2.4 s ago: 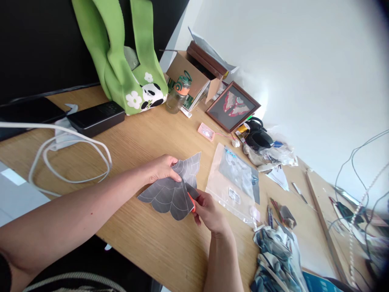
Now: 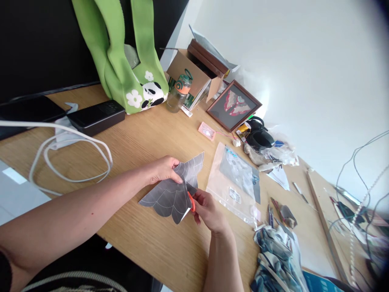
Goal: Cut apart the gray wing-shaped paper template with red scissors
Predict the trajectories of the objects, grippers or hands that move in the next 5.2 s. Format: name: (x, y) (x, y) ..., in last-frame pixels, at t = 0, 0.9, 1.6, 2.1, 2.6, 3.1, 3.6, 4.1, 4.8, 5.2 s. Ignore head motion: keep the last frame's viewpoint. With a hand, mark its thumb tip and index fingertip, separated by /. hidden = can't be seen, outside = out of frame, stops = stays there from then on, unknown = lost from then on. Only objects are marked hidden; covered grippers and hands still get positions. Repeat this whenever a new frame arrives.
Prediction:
gray wing-shaped paper template: (176, 191) (176, 192) (175, 190) (175, 183) (176, 185) (177, 189) (178, 194) (176, 193) (177, 173) (176, 170)
red scissors: (191, 199) (191, 199) (191, 200) (200, 191) (211, 186) (212, 183) (209, 184) (213, 186) (212, 188) (213, 199)
gray paper strip with white back: hidden hidden hidden (219, 178) (217, 178) (215, 179) (213, 182) (216, 183) (211, 192) (209, 210)
left hand: (184, 185)/(184, 176) (184, 185)/(184, 176) (184, 183)/(185, 175) (186, 175)/(187, 166) (189, 179)/(190, 170) (190, 182)/(190, 174) (190, 187)/(193, 180) (188, 186)/(191, 178) (187, 167)/(187, 160) (184, 160)/(182, 153)
right hand: (184, 200)/(188, 204) (185, 199)/(189, 204) (183, 201)/(188, 205) (197, 191)/(194, 194) (214, 184)/(206, 182) (216, 182)/(223, 170) (210, 182)/(227, 172) (212, 183)/(235, 174) (209, 186)/(218, 171) (210, 200)/(212, 183)

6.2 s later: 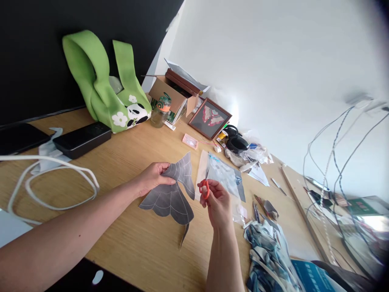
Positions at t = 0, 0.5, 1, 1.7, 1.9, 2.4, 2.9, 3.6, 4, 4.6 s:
gray wing-shaped paper template: (171, 193) (168, 192) (166, 196) (162, 205) (162, 206) (161, 208) stops
red scissors: (205, 187) (192, 192) (189, 208) (185, 216) stops
left hand: (179, 183)/(179, 175) (177, 181)/(177, 171) (175, 186)/(178, 179) (172, 196)/(177, 188) (172, 197)/(178, 190) (170, 200)/(177, 193) (171, 202)/(178, 193) stops
right hand: (203, 185)/(204, 182) (188, 194)/(190, 190) (184, 210)/(188, 213) (180, 219)/(185, 223) (180, 216)/(185, 222) (178, 217)/(184, 223) (179, 218)/(185, 224) (179, 221)/(185, 225) stops

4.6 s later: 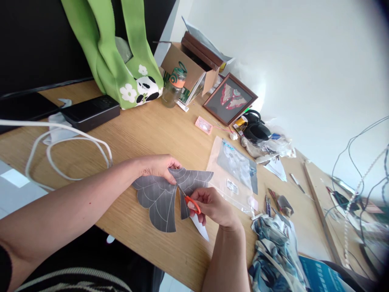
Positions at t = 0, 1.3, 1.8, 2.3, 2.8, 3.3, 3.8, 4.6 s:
gray wing-shaped paper template: (168, 193) (175, 182) (175, 182) (175, 185) stops
red scissors: (190, 202) (192, 194) (192, 192) (193, 188) (192, 187) (191, 186) (190, 188) (190, 190)
left hand: (179, 188)/(187, 180) (187, 175)/(191, 166) (187, 175)/(188, 165) (189, 175)/(189, 166) (188, 176)/(189, 166) stops
right hand: (186, 206)/(193, 209) (185, 199)/(190, 197) (185, 193)/(191, 195) (188, 189)/(192, 195) (187, 189)/(191, 194) (186, 189)/(192, 194) (185, 189)/(191, 194) (184, 192)/(189, 197)

